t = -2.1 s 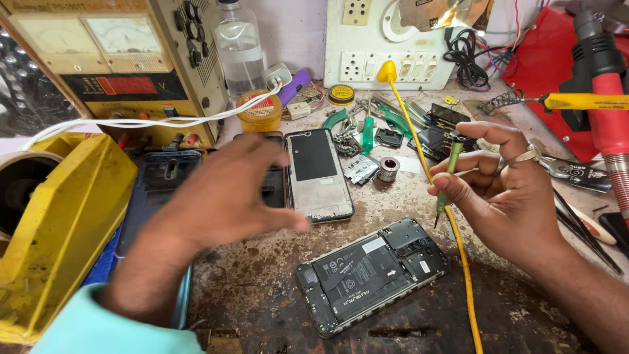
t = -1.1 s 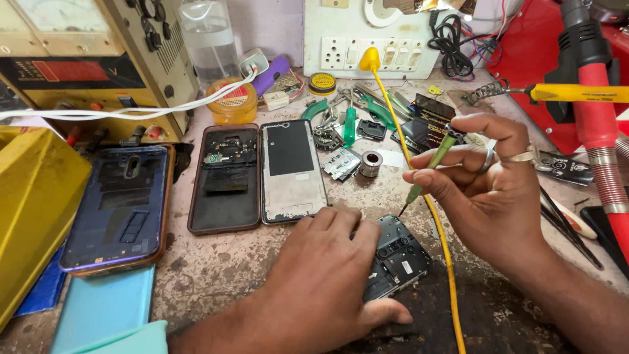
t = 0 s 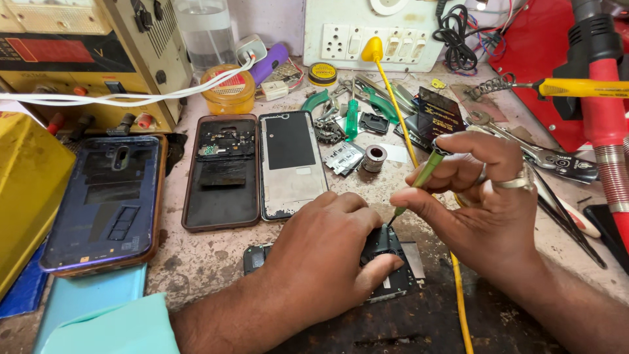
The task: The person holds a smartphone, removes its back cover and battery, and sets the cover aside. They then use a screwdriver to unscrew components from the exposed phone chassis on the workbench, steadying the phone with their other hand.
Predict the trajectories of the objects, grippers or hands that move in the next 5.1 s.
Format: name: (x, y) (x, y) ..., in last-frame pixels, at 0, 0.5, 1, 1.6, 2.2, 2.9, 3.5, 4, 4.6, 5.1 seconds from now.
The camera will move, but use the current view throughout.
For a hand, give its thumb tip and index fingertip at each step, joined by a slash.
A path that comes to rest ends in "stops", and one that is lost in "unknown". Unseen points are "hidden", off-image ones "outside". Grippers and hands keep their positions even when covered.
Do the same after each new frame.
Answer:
green precision screwdriver: (418, 183) (409, 183) (416, 185) (412, 180) (413, 184) (412, 181) (416, 194) (415, 195) (419, 196) (430, 203)
opened smartphone chassis with black battery: (374, 258) (368, 264) (373, 271) (364, 279) (362, 280) (363, 280) (363, 278) (364, 262) (364, 265) (360, 262)
left hand: (394, 268)/(378, 228) (395, 267)/(376, 224) (366, 248)/(369, 232) (375, 228)/(382, 224) (387, 231)/(382, 223) (368, 225)/(380, 221) (374, 228)/(383, 226) (405, 295)/(371, 224) (385, 322)/(370, 199) (388, 308)/(368, 200)
right hand: (407, 199)/(447, 143) (406, 202)/(434, 146) (412, 192)/(437, 141) (409, 199)/(441, 139) (408, 195)/(436, 139) (411, 196)/(441, 139) (407, 219)/(438, 152) (415, 214)/(436, 156) (407, 220)/(437, 154) (430, 224)/(460, 152)

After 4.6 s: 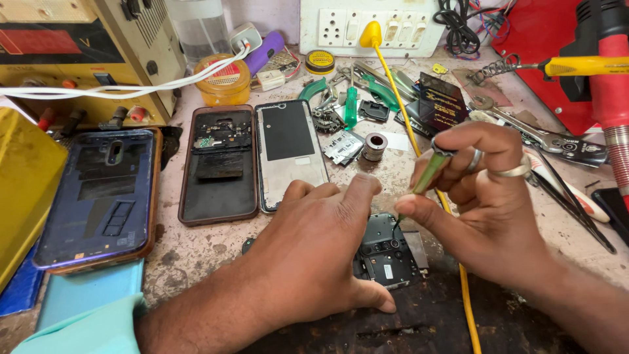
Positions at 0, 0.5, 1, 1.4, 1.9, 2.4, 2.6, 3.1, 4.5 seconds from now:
green precision screwdriver: (422, 184) (433, 191) (429, 199) (428, 211) (426, 197) (428, 197) (431, 196) (428, 201) (449, 211)
left hand: (388, 312)/(371, 189) (391, 298)/(369, 190) (390, 299)/(365, 204) (386, 301)/(361, 211) stops
right hand: (409, 210)/(439, 140) (433, 212)/(463, 138) (426, 229)/(457, 159) (430, 245)/(453, 180) (427, 228)/(457, 151) (423, 229)/(459, 148) (428, 229)/(459, 151) (423, 234)/(459, 154) (450, 224)/(471, 166)

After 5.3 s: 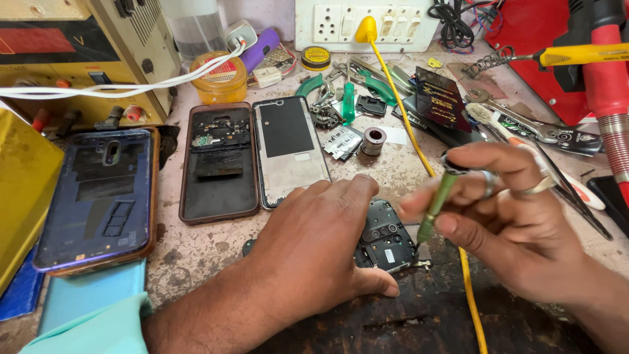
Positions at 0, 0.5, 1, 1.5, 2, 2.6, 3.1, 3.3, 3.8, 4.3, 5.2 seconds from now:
green precision screwdriver: (435, 206) (433, 204) (437, 206) (439, 223) (439, 217) (432, 208) (433, 214) (426, 213) (428, 212) (432, 214) (449, 184)
left hand: (390, 295)/(366, 207) (384, 305)/(371, 195) (370, 311)/(366, 200) (373, 312)/(369, 194) (378, 312)/(374, 191) (363, 309)/(358, 183) (365, 307)/(363, 206) (362, 305)/(368, 197) (370, 300)/(373, 186) (379, 293)/(374, 189) (330, 154)/(348, 137)
right hand: (444, 237)/(458, 171) (435, 237)/(450, 160) (436, 236)/(467, 162) (436, 253)/(463, 192) (432, 236)/(456, 170) (430, 240)/(458, 162) (442, 243)/(459, 173) (427, 250)/(452, 167) (427, 251)/(445, 165) (439, 256)/(449, 169) (447, 207)/(474, 129)

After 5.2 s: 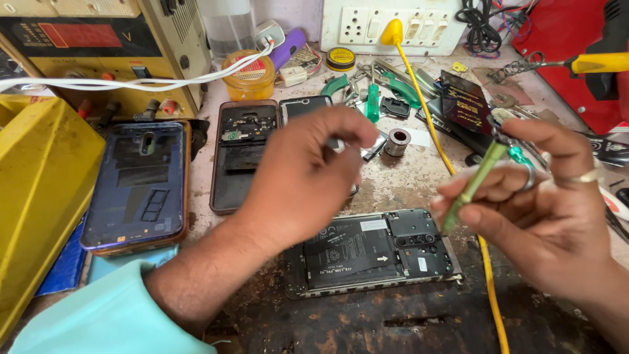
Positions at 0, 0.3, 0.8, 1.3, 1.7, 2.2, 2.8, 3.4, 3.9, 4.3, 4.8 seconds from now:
green precision screwdriver: (471, 189) (424, 162) (414, 164) (419, 168) (408, 174) (411, 165) (415, 176) (438, 175) (432, 193) (440, 186) (439, 186)
left hand: (352, 153)/(370, 138) (370, 206)/(382, 187) (375, 228)/(379, 189) (376, 229)/(377, 179) (374, 227)/(382, 174) (375, 227)/(385, 166) (376, 228)/(389, 163) (369, 232)/(389, 170) stops
right hand: (468, 211)/(500, 134) (421, 181)/(450, 110) (409, 190)/(437, 123) (410, 182)/(436, 120) (410, 194)/(433, 135) (405, 187)/(435, 116) (415, 192)/(442, 133) (437, 191)/(460, 126) (439, 213)/(453, 153) (435, 197)/(456, 138) (438, 202)/(459, 145)

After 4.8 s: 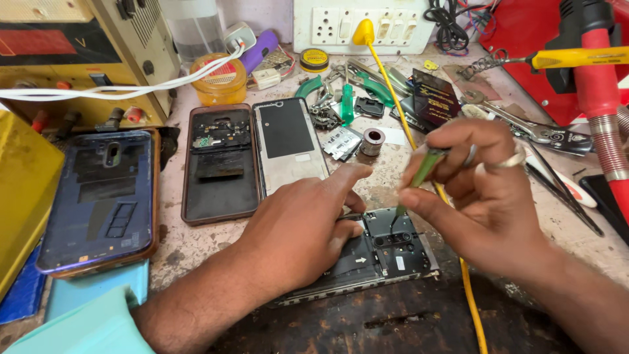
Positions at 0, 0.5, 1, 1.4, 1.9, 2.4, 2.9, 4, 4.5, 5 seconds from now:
green precision screwdriver: (416, 183) (410, 183) (410, 182) (410, 177) (411, 177) (424, 156) (416, 159) (422, 174) (417, 178) (420, 172)
opened smartphone chassis with black battery: (353, 255) (352, 254) (352, 255) (354, 261) (358, 263) (361, 246) (370, 248) (373, 245) (358, 251) (356, 252)
left hand: (351, 230)/(364, 171) (353, 231)/(364, 173) (362, 234)/(365, 171) (371, 244)/(365, 173) (371, 247)/(364, 177) (381, 251)/(374, 180) (377, 253)/(381, 173) (379, 253)/(376, 184) (385, 298)/(364, 183) (371, 310)/(362, 189)
right hand: (415, 198)/(433, 141) (397, 206)/(418, 130) (403, 198)/(423, 128) (405, 200)/(432, 130) (405, 206)/(428, 132) (415, 176)/(447, 108) (415, 180)/(437, 114) (416, 196)/(441, 128) (417, 194)/(431, 127) (419, 202)/(443, 125)

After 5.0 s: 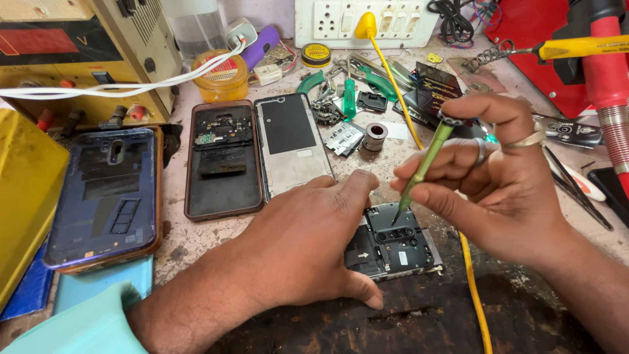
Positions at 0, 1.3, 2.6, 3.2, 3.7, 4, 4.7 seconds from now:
green precision screwdriver: (424, 167) (404, 224) (405, 234) (411, 212) (451, 155) (441, 159) (428, 170)
opened smartphone chassis with black battery: (360, 248) (355, 251) (356, 252) (361, 260) (394, 246) (401, 244) (395, 242)
left hand: (374, 306)/(365, 185) (372, 295)/(379, 264) (379, 292)/(384, 262) (369, 249)/(379, 235) (363, 267)/(357, 261) (358, 276)/(353, 259) (359, 265)/(354, 254)
right hand: (423, 197)/(447, 119) (423, 243)/(425, 182) (413, 264)/(425, 199) (420, 235)/(431, 171) (448, 173)/(490, 95) (436, 175)/(472, 99) (426, 186)/(449, 110)

